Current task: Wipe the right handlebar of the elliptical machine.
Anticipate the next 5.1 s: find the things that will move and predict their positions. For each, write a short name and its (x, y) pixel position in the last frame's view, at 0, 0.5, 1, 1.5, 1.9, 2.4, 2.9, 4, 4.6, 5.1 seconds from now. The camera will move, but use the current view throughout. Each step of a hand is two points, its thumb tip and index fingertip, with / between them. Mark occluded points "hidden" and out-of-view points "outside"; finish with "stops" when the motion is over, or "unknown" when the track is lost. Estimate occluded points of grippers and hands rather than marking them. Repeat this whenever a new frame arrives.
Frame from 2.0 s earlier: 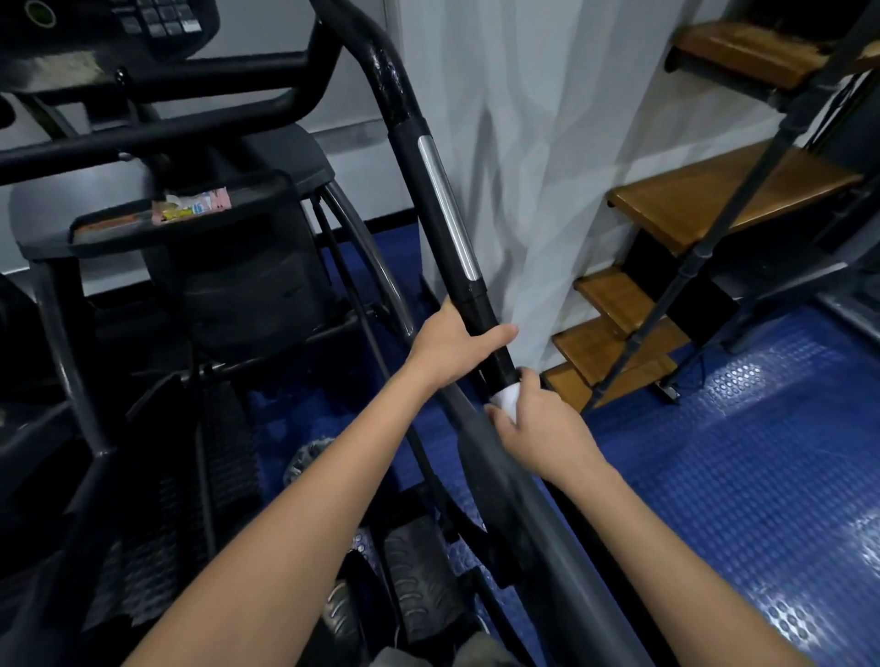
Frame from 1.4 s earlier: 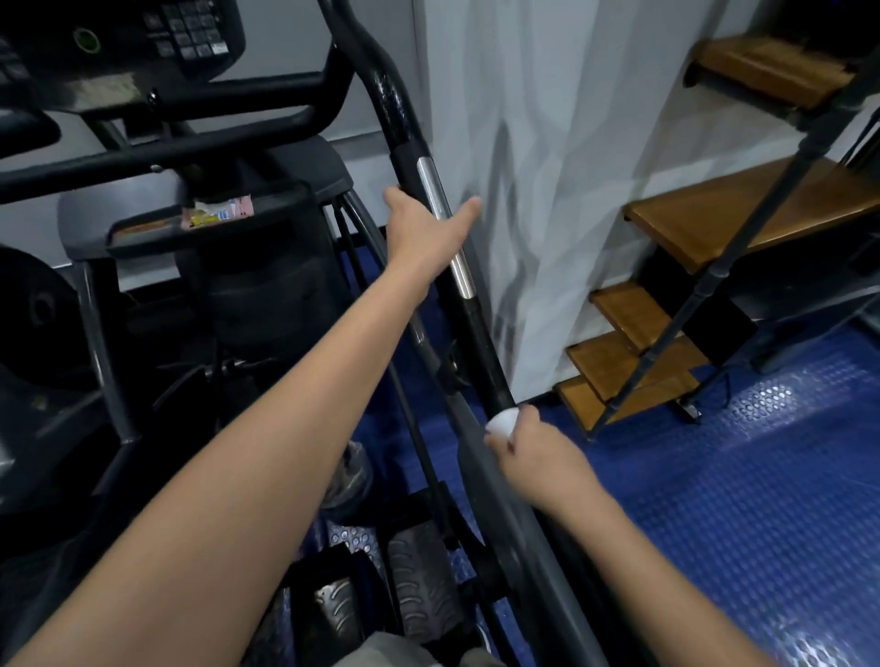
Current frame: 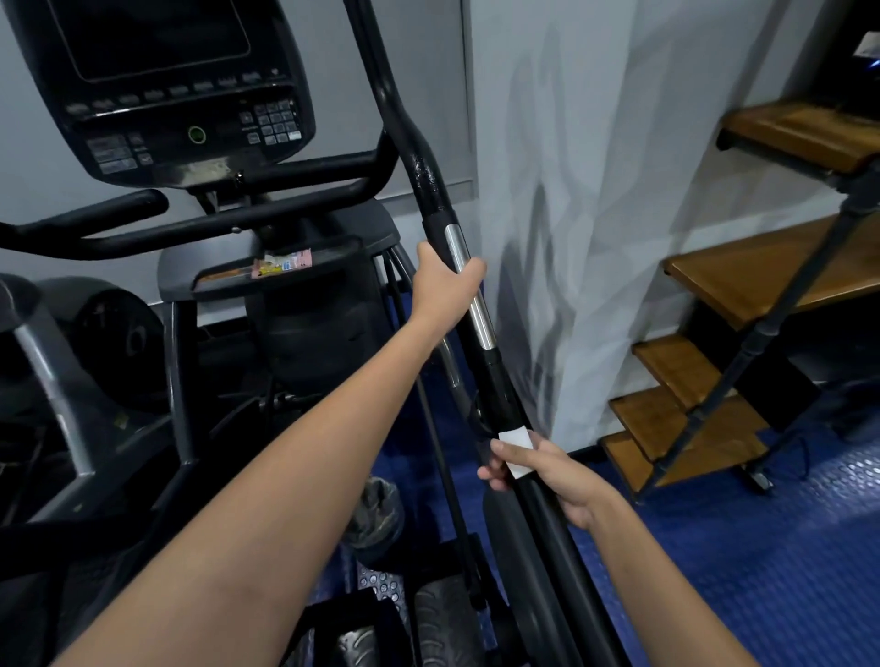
white wet wipe: (517, 450) (503, 426) (508, 440) (540, 404) (524, 375) (518, 349) (528, 327) (521, 308) (513, 331) (515, 342)
left hand: (474, 261)/(454, 252) (473, 262)/(455, 253) (474, 261)/(454, 256) (486, 283)/(419, 245) (509, 351)/(520, 330) (501, 322)/(521, 299) (499, 314)/(513, 297) (510, 337)/(517, 334) (491, 313)/(496, 322) (466, 264)/(469, 274)
right hand: (487, 447)/(493, 440) (468, 421)/(514, 391) (480, 446)/(516, 403) (516, 385)/(529, 368) (574, 319)/(489, 343) (530, 348)/(514, 313) (537, 322)/(505, 317) (526, 329)/(518, 316) (537, 331)/(528, 306) (552, 375)/(524, 353)

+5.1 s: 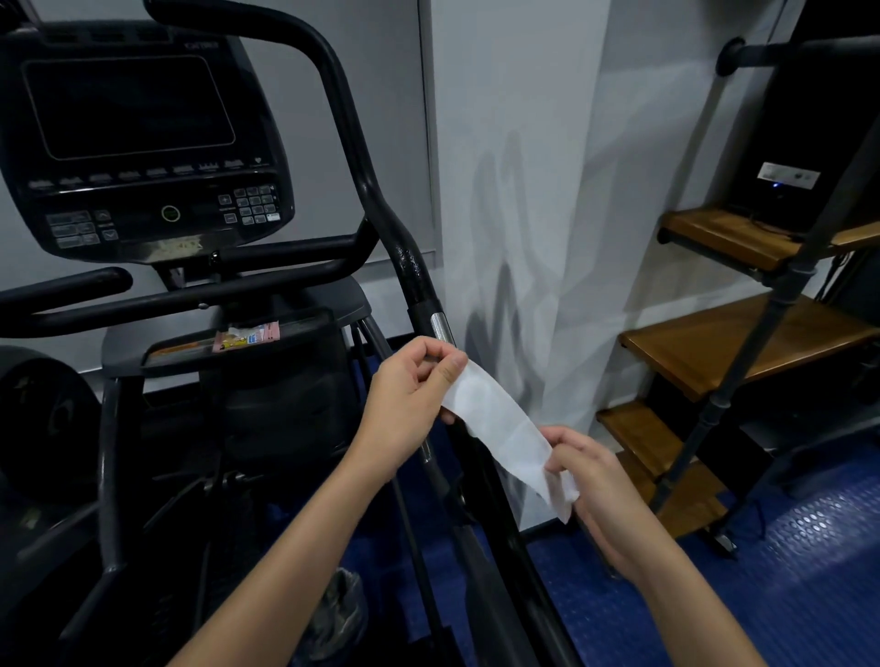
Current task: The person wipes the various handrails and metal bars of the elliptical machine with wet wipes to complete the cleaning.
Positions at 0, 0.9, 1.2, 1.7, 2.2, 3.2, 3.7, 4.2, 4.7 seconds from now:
white wet wipe: (507, 435) (491, 444) (484, 440) (479, 460) (489, 455) (495, 469) (490, 466) (505, 467) (518, 416)
left hand: (458, 357)/(460, 366) (490, 368)/(487, 374) (488, 353)/(491, 376) (494, 408)/(487, 383) (513, 430)/(511, 402) (485, 414)/(498, 421) (492, 407)/(500, 412) (500, 415)/(507, 426) (457, 369)/(465, 385)
right hand: (544, 467)/(516, 444) (508, 422)/(505, 405) (506, 416)/(498, 407) (510, 419)/(507, 407) (529, 409)/(504, 408) (521, 415)/(503, 418) (514, 420)/(503, 421) (503, 422)/(507, 438) (565, 392)/(573, 397)

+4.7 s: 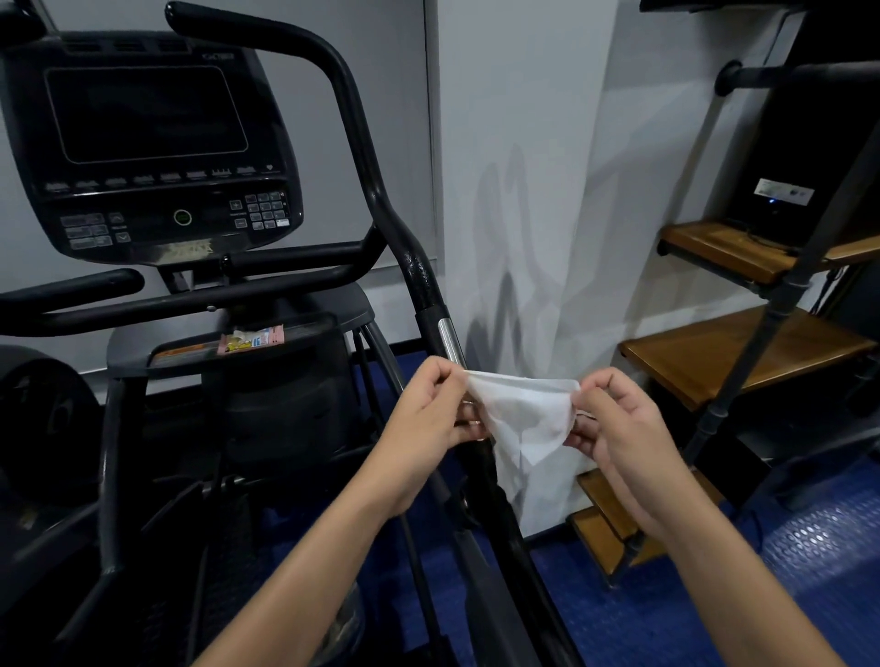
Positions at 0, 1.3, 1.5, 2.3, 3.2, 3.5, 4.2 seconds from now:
white wet wipe: (524, 419) (533, 441) (514, 458) (495, 455) (518, 445) (518, 447) (509, 463)
left hand: (465, 373)/(473, 389) (498, 391)/(514, 415) (499, 392)/(498, 421) (495, 409)/(485, 384) (488, 395)/(500, 384) (471, 414)/(473, 417) (504, 395)/(502, 381)
right hand: (570, 396)/(577, 401) (563, 392)/(542, 375) (568, 407)/(547, 394) (529, 467)/(588, 394) (562, 422)/(554, 414) (559, 424)/(551, 434) (525, 446)/(528, 436)

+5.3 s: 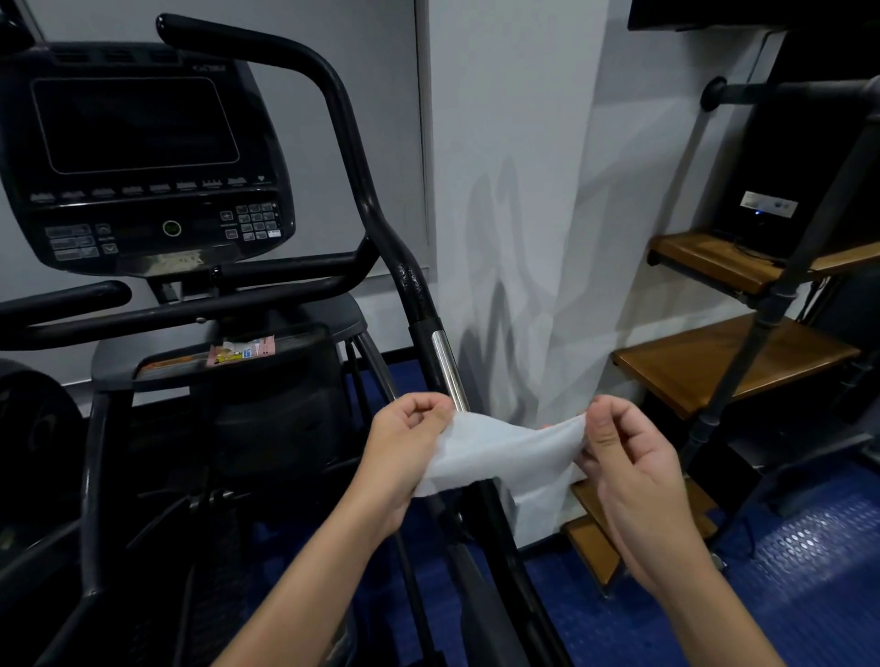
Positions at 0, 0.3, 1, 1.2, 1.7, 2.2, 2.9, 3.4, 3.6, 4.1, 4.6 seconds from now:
white wet wipe: (509, 457) (554, 469) (558, 484) (567, 494) (529, 484) (602, 531) (542, 466) (525, 462) (527, 459) (508, 445) (482, 475)
left hand: (449, 404)/(456, 406) (499, 404)/(512, 408) (544, 450)/(547, 426) (538, 426)/(545, 443) (504, 390)/(466, 411) (559, 489)/(549, 484) (479, 433)/(470, 437) (519, 399)/(532, 406) (525, 398)/(552, 421) (509, 392)/(529, 395) (491, 384)/(516, 393)
right hand: (596, 402)/(571, 419) (562, 387)/(560, 400) (595, 385)/(575, 410) (593, 390)/(580, 408) (573, 467)/(563, 451) (573, 496)/(555, 448) (614, 436)/(619, 415) (545, 432)/(569, 404) (526, 435)/(551, 411) (561, 439)/(589, 404) (531, 452)/(526, 427)

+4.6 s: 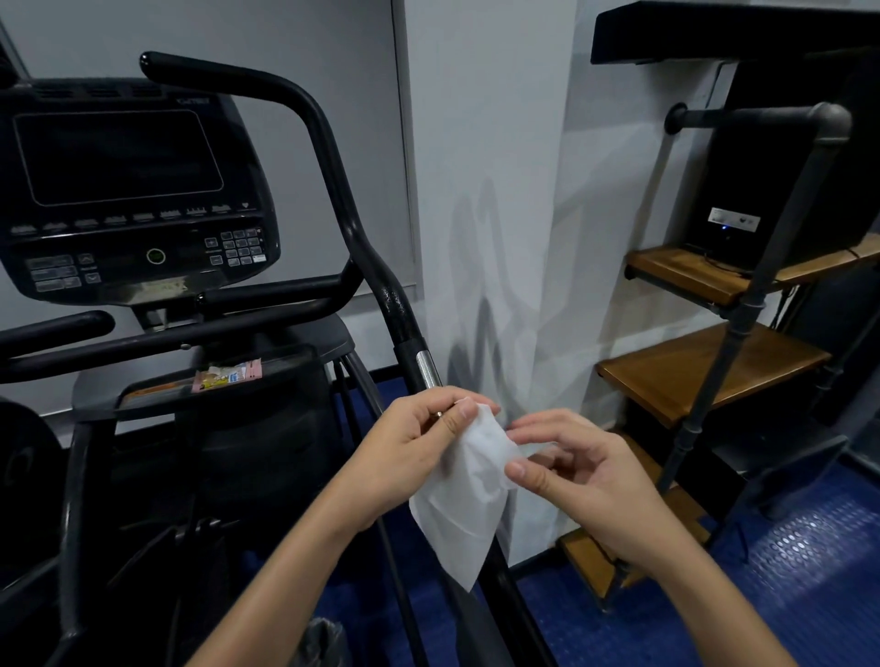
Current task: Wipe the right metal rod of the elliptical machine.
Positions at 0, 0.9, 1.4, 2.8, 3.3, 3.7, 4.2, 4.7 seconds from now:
white wet wipe: (467, 492) (474, 481) (460, 494) (491, 479) (489, 501) (512, 469) (461, 510) (481, 548)
left hand: (473, 402)/(498, 409) (470, 403)/(474, 430) (454, 397)/(467, 422) (468, 460)/(468, 438) (463, 463)/(477, 467) (412, 412)/(413, 400) (447, 366)/(407, 359) (448, 374)/(414, 365)
right hand: (514, 467)/(508, 443) (505, 462)/(526, 460) (475, 471)/(469, 448) (513, 447)/(504, 440) (508, 471)/(489, 460) (495, 473)/(495, 460) (451, 502)/(471, 468) (470, 537)/(479, 525)

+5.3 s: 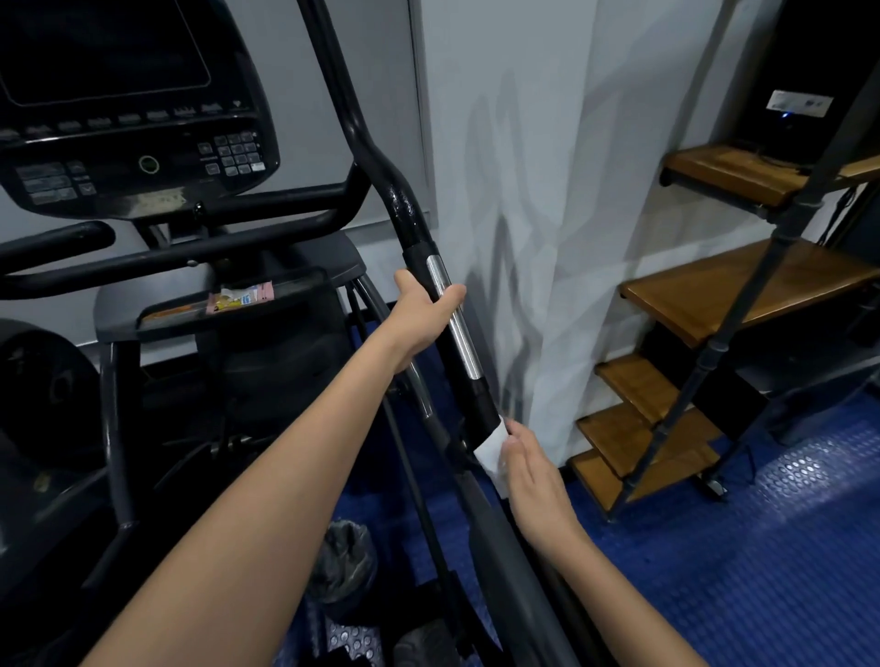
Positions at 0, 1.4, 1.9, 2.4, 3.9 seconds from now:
white wet wipe: (492, 455) (483, 441) (497, 470) (484, 437) (466, 372)
right hand: (512, 435)/(503, 410) (475, 436)/(492, 404) (484, 464)/(502, 436) (474, 436)/(501, 393) (453, 368)/(482, 332)

